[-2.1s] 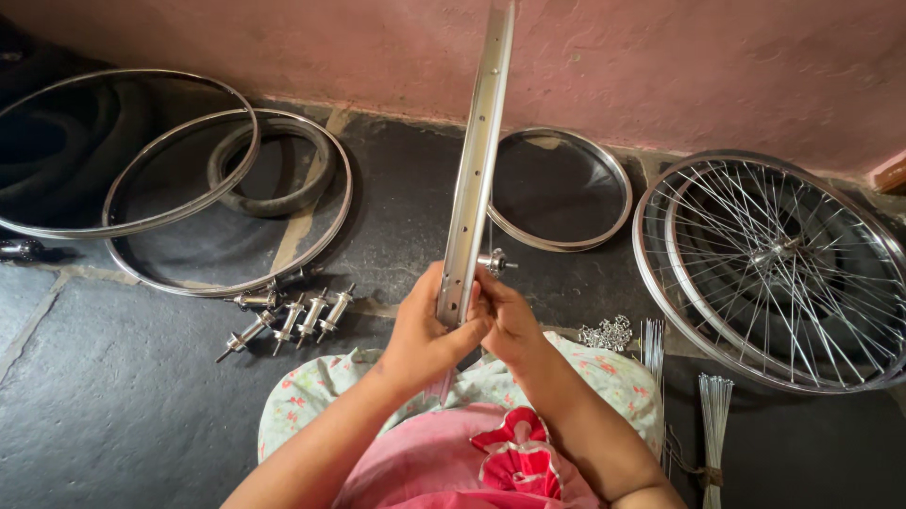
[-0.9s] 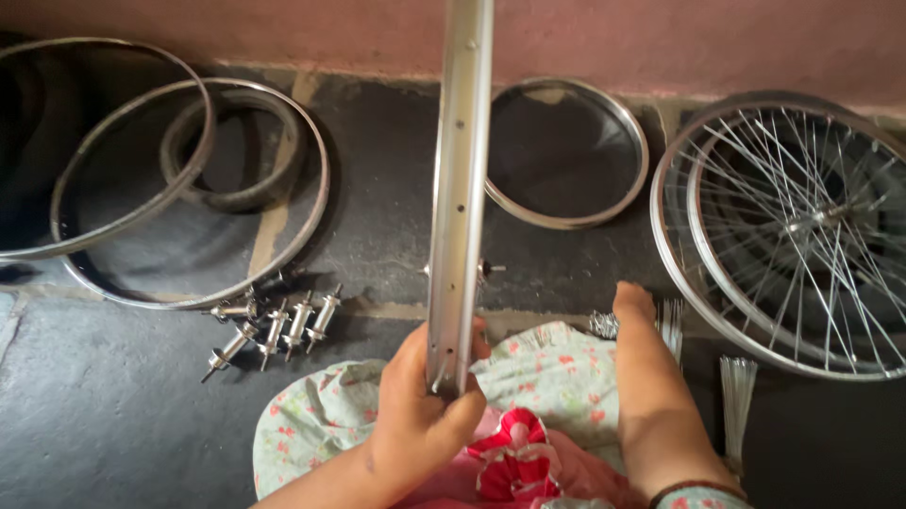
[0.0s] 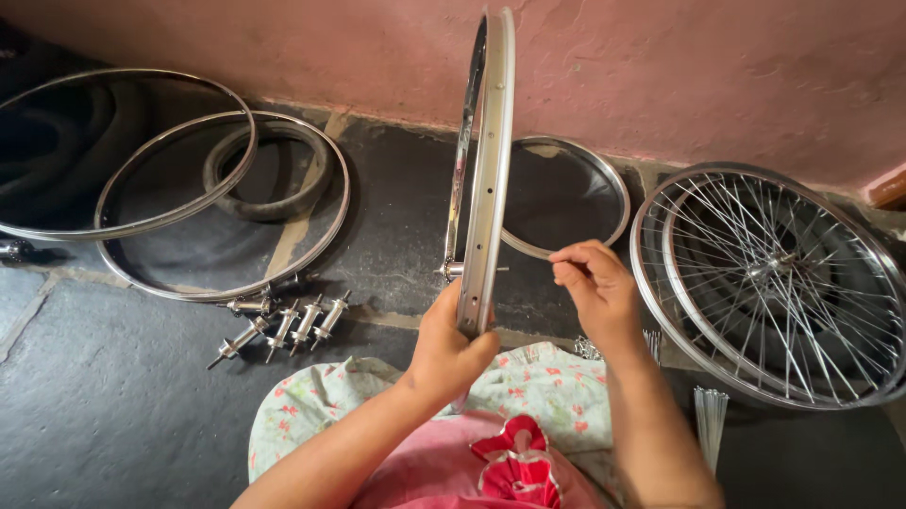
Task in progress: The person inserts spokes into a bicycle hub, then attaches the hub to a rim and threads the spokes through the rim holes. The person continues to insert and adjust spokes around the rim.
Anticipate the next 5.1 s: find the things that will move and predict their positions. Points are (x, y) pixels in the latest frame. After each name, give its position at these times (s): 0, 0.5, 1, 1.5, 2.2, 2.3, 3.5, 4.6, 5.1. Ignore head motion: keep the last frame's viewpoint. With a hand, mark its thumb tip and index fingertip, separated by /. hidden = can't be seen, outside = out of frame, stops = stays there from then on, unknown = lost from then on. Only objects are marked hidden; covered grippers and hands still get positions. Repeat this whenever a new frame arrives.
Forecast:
silver bicycle rim: (486, 191) (489, 186) (492, 184) (496, 189) (495, 193) (495, 191) (491, 195) (457, 207) (434, 186)
steel hub with spokes: (454, 270) (456, 272) (458, 276) (463, 278) (464, 278) (463, 279) (462, 279) (482, 274) (459, 260)
small metal spoke nipple: (552, 260) (467, 311) (470, 324) (473, 328) (475, 335) (476, 336) hidden (435, 347) (416, 319)
left hand: (486, 332)/(483, 308) (491, 325)/(493, 289) (493, 334)/(496, 300) (509, 339)/(501, 314) (506, 343)/(500, 311) (503, 342)/(498, 308) (499, 347)/(496, 322) (469, 356)/(472, 328) (453, 328)/(456, 299)
right hand: (559, 269)/(557, 263) (485, 320)/(476, 309) (491, 336)/(485, 324) (479, 337)/(497, 339) (465, 341)/(475, 321) (460, 342)/(475, 318) (466, 347)/(493, 338) (475, 289)/(488, 304) (465, 274)/(470, 283)

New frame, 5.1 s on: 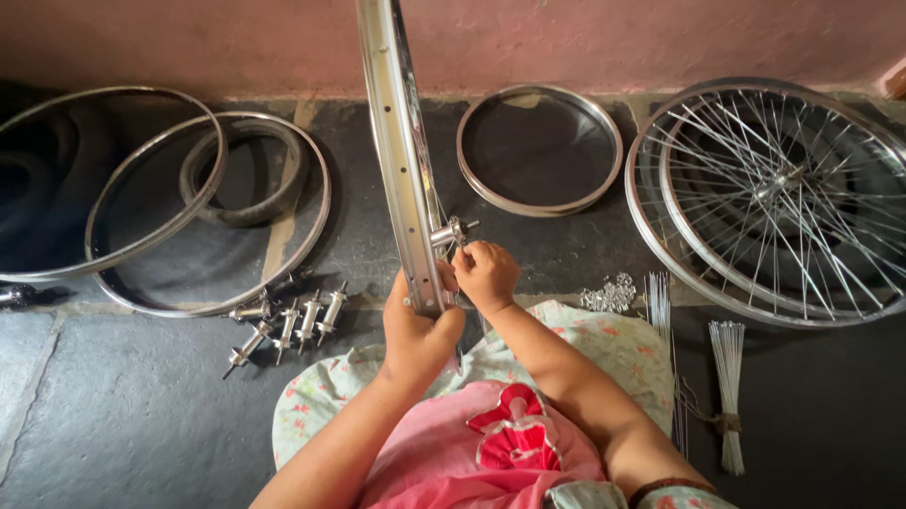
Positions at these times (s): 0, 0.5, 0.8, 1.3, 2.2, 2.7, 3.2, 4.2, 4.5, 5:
silver bicycle rim: (402, 163) (395, 129) (411, 117) (431, 153) (444, 155) (446, 161) (446, 162) (442, 168) (440, 159) (437, 159)
steel hub with spokes: (447, 233) (423, 156) (438, 156) (457, 202) (469, 193) (469, 198) (470, 199) (418, 219) (421, 215) (414, 209)
left hand: (448, 305)/(445, 275) (425, 198)/(389, 152) (445, 267)/(434, 242) (456, 266)/(444, 224) (472, 295)/(450, 272) (475, 299)/(450, 279) (474, 297)/(452, 271) (479, 312)/(472, 302) (482, 303)/(476, 293) (476, 298)/(468, 266)
right hand: (459, 246)/(466, 254) (462, 263)/(456, 258) (461, 269)/(455, 272) (496, 295)/(489, 299) (463, 247)/(444, 244) (464, 252)/(445, 251) (462, 255)/(441, 254) (587, 279)/(590, 263) (597, 291)/(600, 277) (606, 283)/(602, 275)

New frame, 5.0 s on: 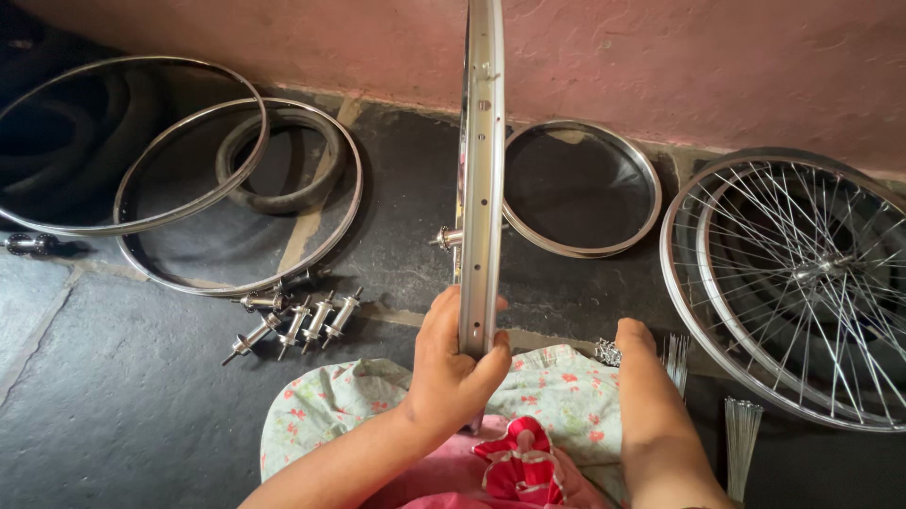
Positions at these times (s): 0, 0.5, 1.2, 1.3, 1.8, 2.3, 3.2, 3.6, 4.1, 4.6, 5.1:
silver bicycle rim: (483, 191) (466, 191) (492, 189) (494, 190) (497, 180) (503, 180) (510, 194) (503, 194) (498, 195) (504, 198) (498, 203)
small metal spoke nipple: hidden hidden (567, 283) (546, 317) hidden hidden hidden (499, 368) (494, 373) (489, 377) (485, 380)
left hand: (497, 339)/(496, 306) (493, 327)/(491, 303) (507, 321)/(497, 311) (508, 326)/(497, 312) (519, 322)/(503, 303) (519, 332)/(506, 305) (531, 361)/(515, 334) (518, 356)/(512, 335) (515, 362)/(511, 345) (516, 362)/(512, 342) (508, 370)/(499, 359)
right hand: (620, 333)/(617, 323) (627, 320)/(623, 321) (572, 292)/(572, 281) (551, 325)/(555, 306) (507, 351)/(486, 326) (503, 362)/(499, 355) (486, 379)/(517, 371) (486, 378)/(505, 371) (480, 382)/(499, 370) (492, 382)/(495, 372) (551, 418)/(596, 338)

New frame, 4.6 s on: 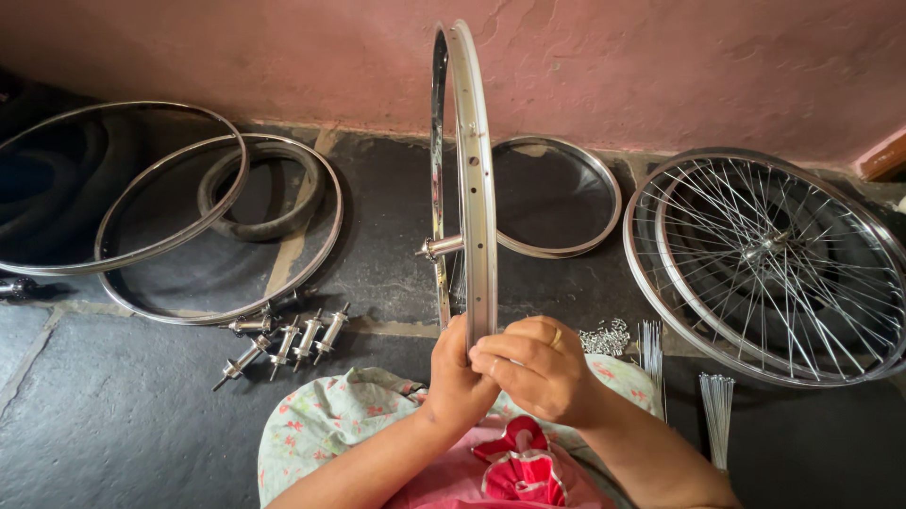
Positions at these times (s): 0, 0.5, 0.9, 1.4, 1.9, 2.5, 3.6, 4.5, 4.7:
silver bicycle rim: (476, 201) (470, 206) (434, 195) (417, 193) (433, 172) (467, 182) (465, 208) stops
steel hub with spokes: (443, 246) (443, 249) (415, 244) (434, 238) (450, 209) (451, 212) (443, 230) (440, 239) (439, 240)
small metal spoke nipple: (476, 366) (474, 372) (438, 349) (413, 345) hidden hidden hidden hidden hidden
left hand: (501, 352)/(495, 333) (494, 360)/(485, 350) (462, 341)/(453, 327) (436, 343)/(431, 331) (452, 236)/(436, 211) (450, 329)/(449, 316) (483, 318)/(465, 284) (489, 328)/(461, 315) (490, 328)/(460, 313)
right hand: (479, 365)/(480, 353) (533, 382)/(566, 309) (504, 258)/(503, 254) (432, 251)/(446, 260) (454, 281)/(453, 280) (478, 290)/(463, 281) (473, 244)/(471, 256) (476, 261)/(461, 266) (474, 260)/(459, 266)

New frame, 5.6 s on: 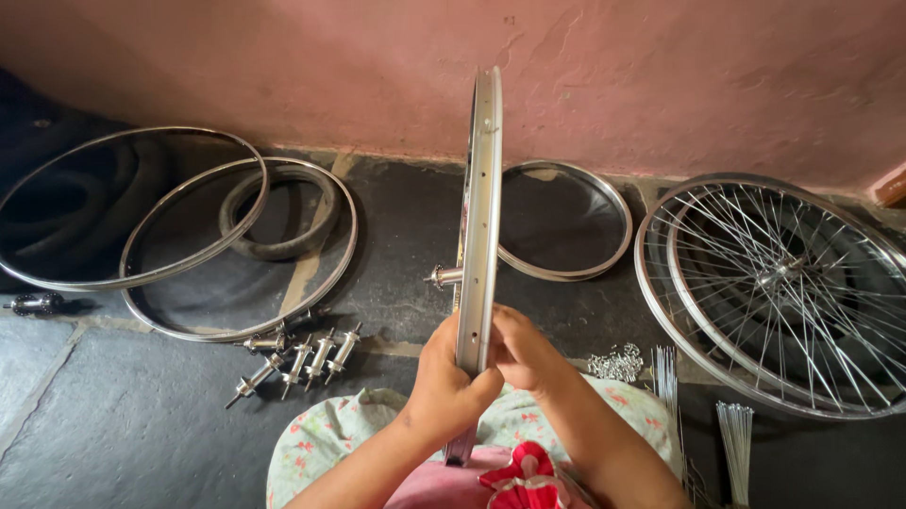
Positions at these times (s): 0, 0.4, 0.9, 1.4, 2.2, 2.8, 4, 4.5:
silver bicycle rim: (481, 240) (473, 238) (462, 228) (467, 226) (477, 224) (486, 222) stops
small metal spoke nipple: hidden hidden hidden hidden (553, 295) (478, 328) (488, 344) (488, 351)
left hand: (487, 367)/(496, 325) (483, 363)/(480, 341) (475, 366)/(470, 347) (479, 362)/(473, 343) (494, 345)/(484, 327) (511, 342)/(503, 317) (509, 353)/(503, 326) (510, 360)/(507, 329)
right hand: (486, 309)/(471, 314) (588, 348)/(591, 325) (598, 349)/(603, 340) (600, 328)/(606, 341) (557, 301)/(558, 289) (502, 346)/(484, 325) (471, 365)/(499, 341) (475, 354)/(492, 346)

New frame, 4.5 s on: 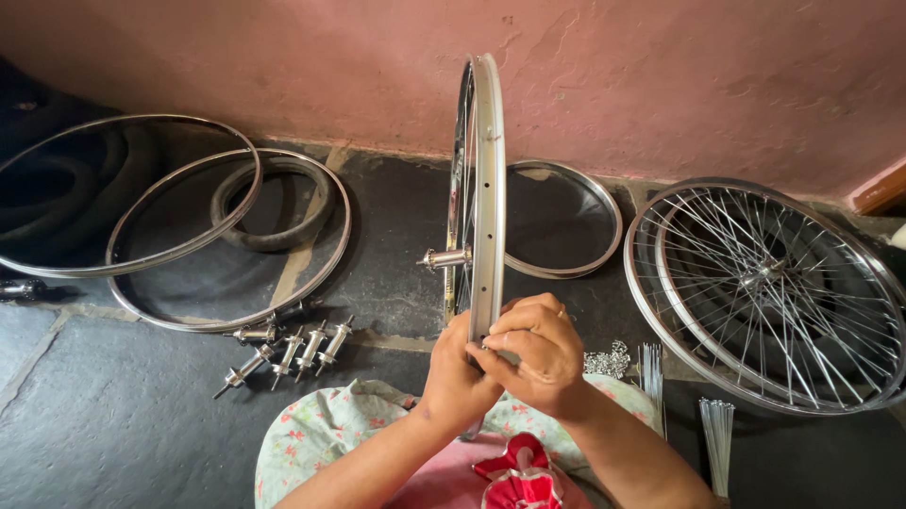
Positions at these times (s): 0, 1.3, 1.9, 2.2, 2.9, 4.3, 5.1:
silver bicycle rim: (486, 219) (476, 227) (472, 225) (463, 206) (469, 194) (485, 214) (485, 217)
steel hub with spokes: (447, 259) (441, 260) (439, 261) (435, 254) (445, 219) (453, 253) (456, 263)
small metal spoke nipple: (481, 341) (472, 365) (460, 376) hidden hidden hidden hidden
left hand: (502, 352)/(500, 321) (485, 366)/(483, 343) (471, 386)/(469, 367) (466, 355)/(465, 332) (460, 341)/(458, 314) (482, 353)/(469, 323) (483, 350)/(474, 315)
right hand: (469, 344)/(486, 335) (466, 371)/(489, 342) (458, 277)/(468, 275) (463, 280)/(468, 279) (470, 310)/(459, 310) (485, 279)/(475, 281) (488, 291)/(471, 297)

